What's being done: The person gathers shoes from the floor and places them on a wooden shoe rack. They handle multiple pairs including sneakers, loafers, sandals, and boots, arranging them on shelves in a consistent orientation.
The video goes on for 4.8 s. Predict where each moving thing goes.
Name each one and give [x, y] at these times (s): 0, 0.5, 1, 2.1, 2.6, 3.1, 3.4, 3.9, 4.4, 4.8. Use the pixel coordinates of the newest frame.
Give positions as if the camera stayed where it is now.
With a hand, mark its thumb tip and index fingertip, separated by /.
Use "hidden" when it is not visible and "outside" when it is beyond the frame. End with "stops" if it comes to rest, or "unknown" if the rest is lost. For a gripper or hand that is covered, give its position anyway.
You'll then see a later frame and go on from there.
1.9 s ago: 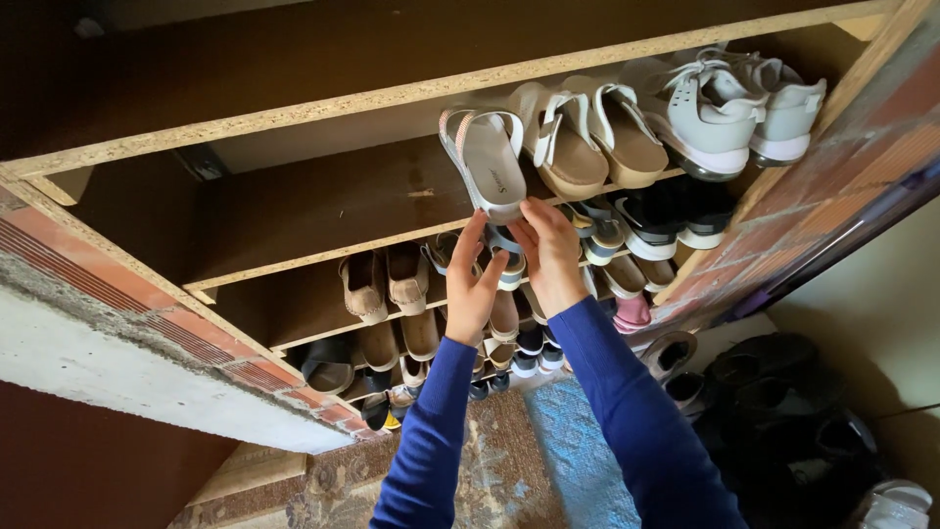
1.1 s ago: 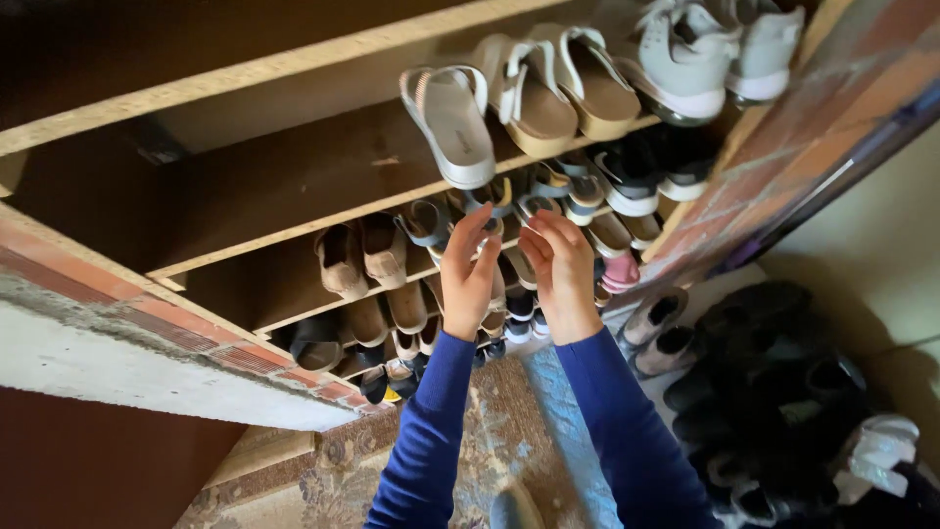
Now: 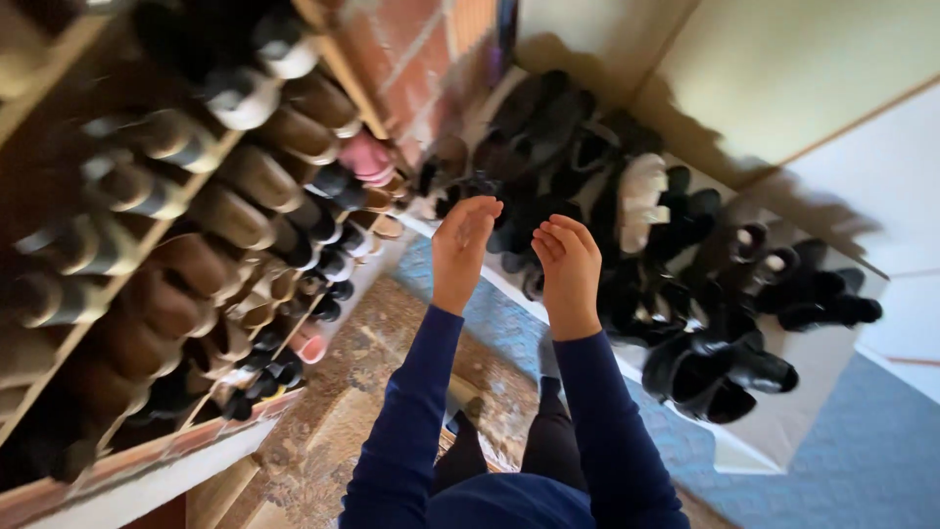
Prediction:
white glitter-strap sandal: [640, 201] [640, 201] [662, 160] [648, 152] [610, 143] [475, 165] [375, 190] [147, 274] outside outside
left hand: [488, 214]/[494, 199] [648, 169]/[650, 156] [669, 158]/[670, 147] [649, 194]/[610, 179] [610, 200]/[580, 185] [503, 220]/[475, 208] [422, 243]/[389, 234] [254, 329]/[198, 330] [24, 419]/outside outside
right hand: [554, 226]/[551, 218] [685, 201]/[682, 195] [683, 188]/[678, 193] [672, 159]/[669, 163] [661, 162]/[655, 153] [540, 216]/[534, 201] [447, 234]/[446, 219] [251, 293]/[245, 275] outside/[26, 305] outside

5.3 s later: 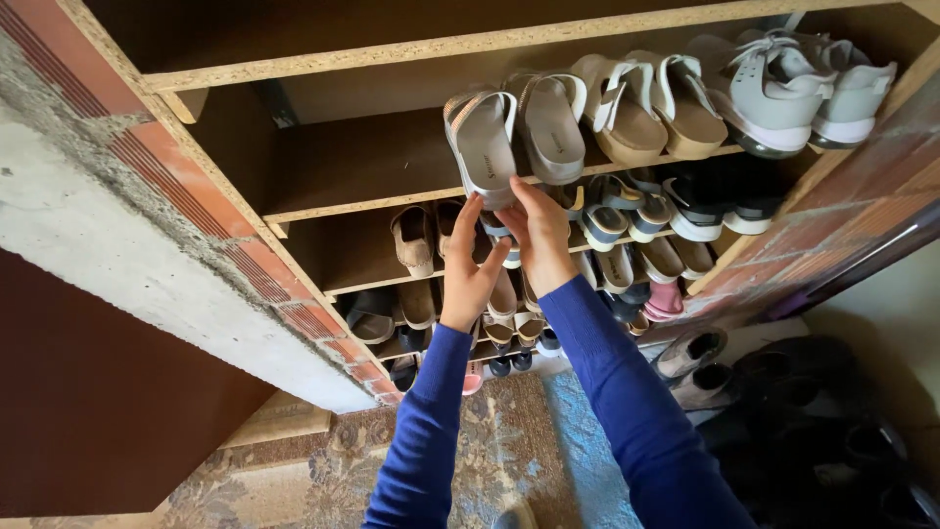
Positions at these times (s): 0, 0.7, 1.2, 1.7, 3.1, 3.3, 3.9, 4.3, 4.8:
white glitter-strap sandal: [483, 145] [489, 132] [506, 138] stops
black sneaker: hidden hidden hidden hidden [787, 493] [787, 493] [787, 493] [818, 512] [887, 526]
left hand: [507, 240]/[481, 196] [517, 236]/[498, 189] [514, 238]/[503, 196] [555, 279]/[561, 250] outside outside outside outside outside
right hand: [510, 174]/[513, 181] [513, 186]/[524, 183] [531, 205]/[533, 199] [605, 283]/[603, 278] outside outside outside outside outside

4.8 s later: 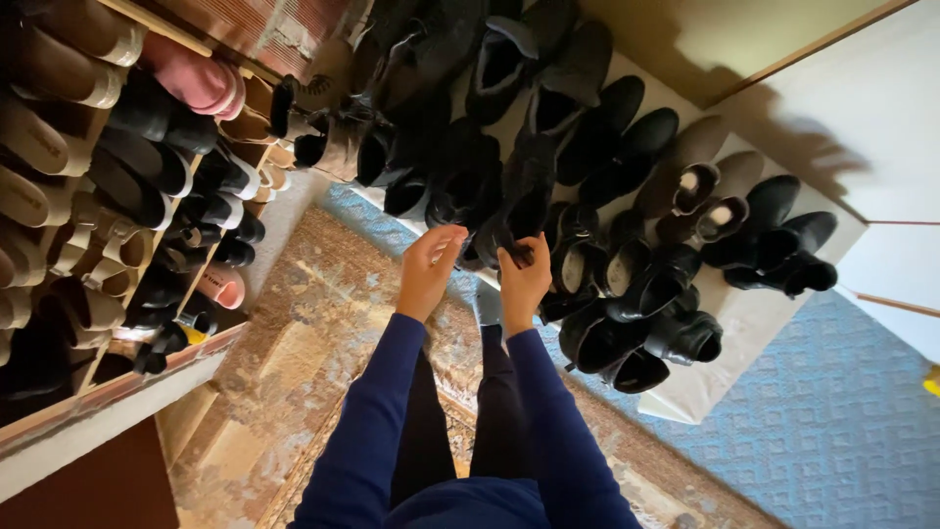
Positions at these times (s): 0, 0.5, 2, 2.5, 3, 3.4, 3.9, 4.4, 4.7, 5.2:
black sneaker: [526, 198] [415, 180] outside outside outside outside outside stops
left hand: [462, 235]/[467, 230] [395, 240]/[363, 210] outside outside outside outside outside outside [19, 380]/[7, 364] [264, 322]/[267, 308]
right hand: [503, 248]/[520, 242] [418, 287]/[429, 265] outside outside outside outside outside outside [57, 360]/[40, 353] [331, 315]/[326, 306]

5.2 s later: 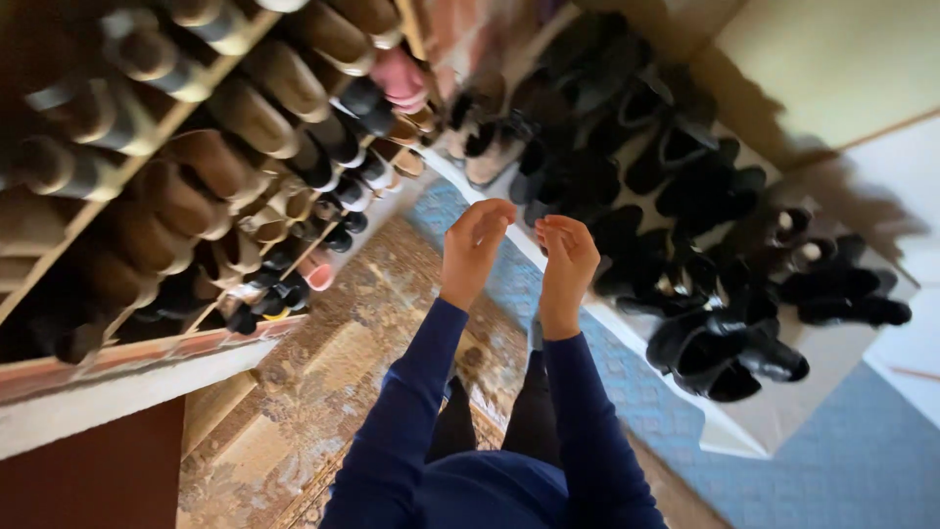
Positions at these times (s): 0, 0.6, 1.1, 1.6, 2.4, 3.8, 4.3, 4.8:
black sneaker: [561, 184] [561, 184] [584, 188] [596, 180] [428, 182] outside outside outside
left hand: [504, 219]/[511, 206] [591, 166]/[592, 158] [591, 163]/[593, 152] [602, 159]/[601, 149] [411, 206]/[400, 189] outside outside outside
right hand: [547, 229]/[546, 220] [616, 193]/[633, 181] [587, 194]/[611, 180] [613, 199]/[632, 188] [474, 230]/[479, 198] outside outside outside

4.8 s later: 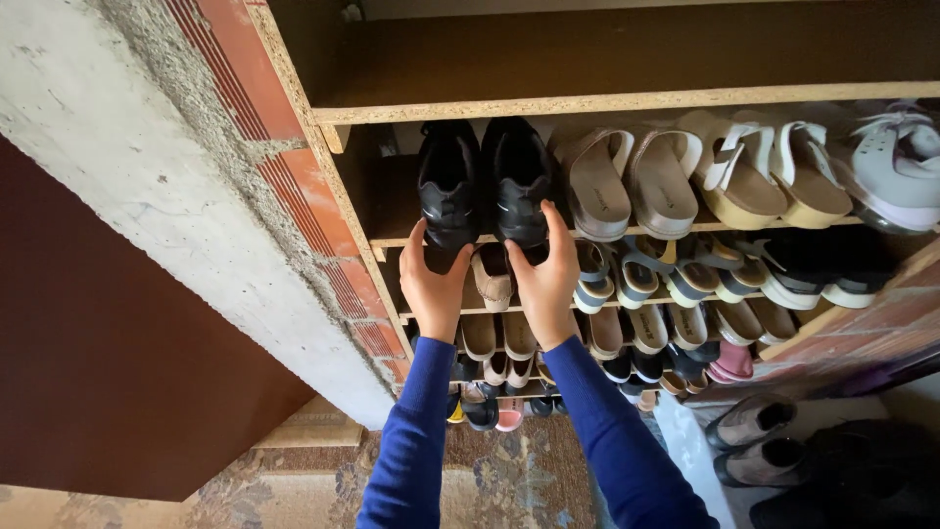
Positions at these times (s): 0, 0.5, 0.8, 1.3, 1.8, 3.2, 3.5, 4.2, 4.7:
left hand: [468, 248]/[419, 220] [469, 247]/[421, 220] [467, 255]/[425, 231] [550, 326]/[548, 307] [716, 457]/[722, 449] outside outside outside outside
right hand: [513, 242]/[545, 203] [510, 240]/[543, 203] [528, 253]/[550, 225] [624, 338]/[624, 327] [786, 497]/[785, 491] outside outside outside outside

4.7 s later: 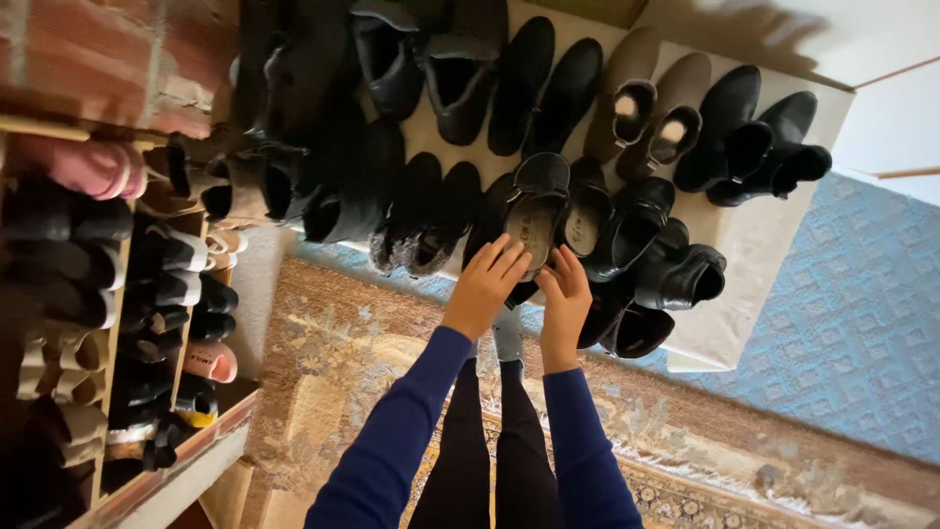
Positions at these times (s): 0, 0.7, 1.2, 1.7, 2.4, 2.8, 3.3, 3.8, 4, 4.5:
black buckled clog: [535, 213] [344, 350] outside hidden hidden hidden hidden hidden hidden hidden
left hand: [512, 269]/[531, 253] [379, 420]/[380, 405] outside outside unknown
right hand: [541, 272]/[566, 246] [404, 372]/[408, 329] [162, 434]/[149, 390] outside unknown

